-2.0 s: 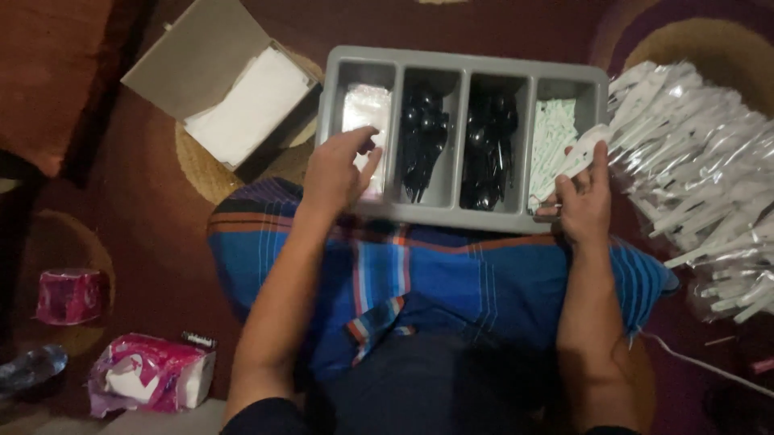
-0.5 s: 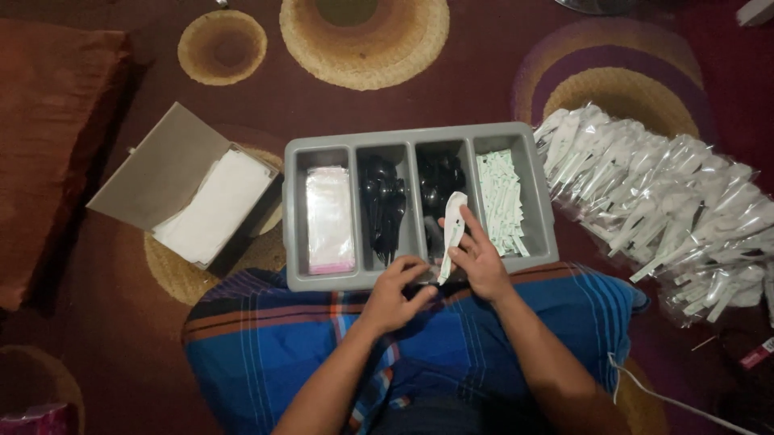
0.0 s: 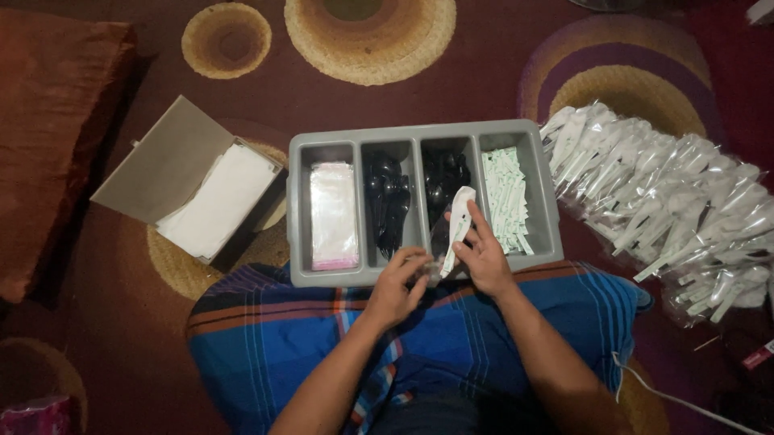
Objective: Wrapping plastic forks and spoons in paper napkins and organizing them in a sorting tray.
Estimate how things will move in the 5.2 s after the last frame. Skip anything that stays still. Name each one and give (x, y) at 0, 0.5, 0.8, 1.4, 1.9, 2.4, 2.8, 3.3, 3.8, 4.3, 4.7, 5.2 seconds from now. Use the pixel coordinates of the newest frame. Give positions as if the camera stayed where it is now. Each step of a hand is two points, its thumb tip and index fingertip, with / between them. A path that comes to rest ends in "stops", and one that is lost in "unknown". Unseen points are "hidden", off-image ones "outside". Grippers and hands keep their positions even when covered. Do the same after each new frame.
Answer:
white napkin-wrapped cutlery bundle: (458, 227) (462, 224) (464, 224) (466, 222) (439, 241) (421, 259) (418, 261) stops
clear plastic sleeve: (438, 260) (436, 241) (433, 270) (416, 251) (371, 216) (369, 218) (370, 216) (367, 215) (369, 215) (374, 216) stops
left hand: (427, 279)/(433, 260) (428, 286)/(417, 246) (429, 290)/(420, 258) (421, 274)/(411, 253) (371, 214)/(352, 204) (371, 224)/(354, 214) (370, 222)/(352, 213) (373, 222)/(355, 211) (369, 218)/(352, 209) (378, 222)/(360, 212) (380, 223)/(364, 212) (391, 230)/(376, 212)
right hand: (453, 244)/(471, 201) (458, 240)/(478, 197) (458, 241)/(481, 197) (462, 239)/(484, 195) (440, 260)/(451, 213) (427, 277)/(422, 232) (426, 278)/(417, 236) (426, 280)/(416, 238) (427, 283)/(411, 244) stops

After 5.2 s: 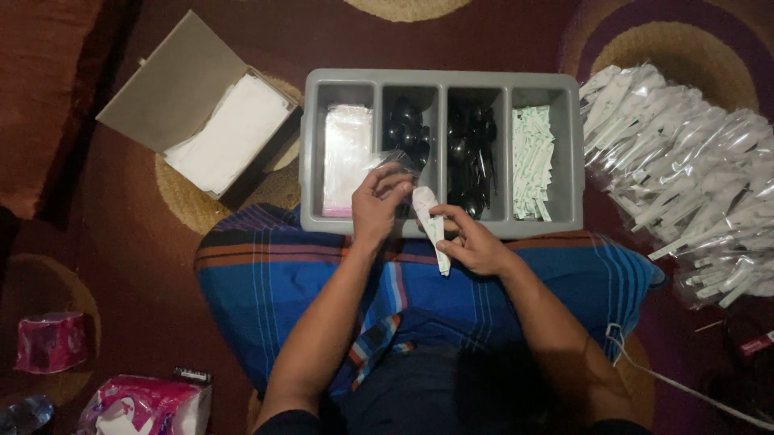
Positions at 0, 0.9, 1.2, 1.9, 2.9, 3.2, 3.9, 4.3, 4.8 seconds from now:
clear plastic sleeve: (397, 173) (401, 181) (404, 183) (407, 185) (418, 187) (418, 184) (416, 177) (413, 172) (413, 168)
left hand: (410, 186)/(395, 166) (415, 193)/(406, 169) (418, 198)/(409, 173) (421, 203)/(412, 178) (430, 211)/(419, 184) (431, 212)/(419, 186) (433, 213)/(420, 189) (432, 210)/(418, 190) (429, 207)/(416, 185)
right hand: (440, 243)/(431, 209) (439, 242)/(447, 185) (439, 242)/(447, 186) (439, 242)/(446, 185) (440, 234)/(455, 182) stops

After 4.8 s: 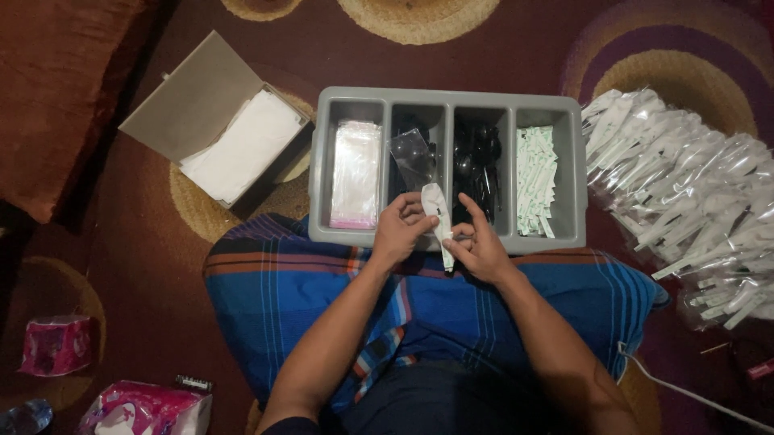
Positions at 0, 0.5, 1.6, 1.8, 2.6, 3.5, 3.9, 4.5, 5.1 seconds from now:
white napkin-wrapped cutlery bundle: (440, 224) (440, 221) (437, 215) (430, 209) (426, 200) (418, 190) (417, 188) (422, 184) (420, 181)
right hand: (450, 242)/(465, 196) (449, 239)/(468, 194) (450, 238)/(468, 195) (450, 239)/(467, 196) (450, 235)/(450, 237) (449, 237)/(452, 225) (450, 235)/(449, 233) (452, 231)/(451, 231) (451, 231)/(457, 224)

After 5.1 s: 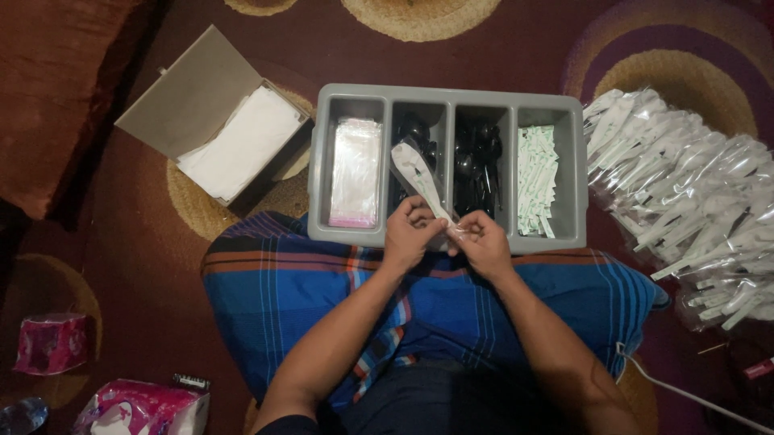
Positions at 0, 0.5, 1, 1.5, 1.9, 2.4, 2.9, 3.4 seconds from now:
white napkin-wrapped cutlery bundle: (420, 181) (421, 180) (435, 185) (479, 220) (484, 220) (465, 191) (465, 191) (483, 183)
clear plastic sleeve: (422, 185) (424, 185) (437, 194) (476, 226) (480, 224) (462, 198) (461, 198) (480, 191)
left hand: (446, 221)/(429, 203) (447, 222)/(431, 204) (449, 231)/(440, 207) (459, 263)/(462, 241) (454, 249)/(455, 235) (439, 231)/(436, 220) (443, 232)/(436, 222) (449, 241)/(445, 229)
right hand: (451, 231)/(457, 223) (448, 229)/(456, 215) (470, 226)/(468, 202) (492, 206)/(497, 199) (504, 197)/(509, 194) (472, 216)/(480, 207) (451, 237)/(455, 227) (476, 216)/(477, 206)

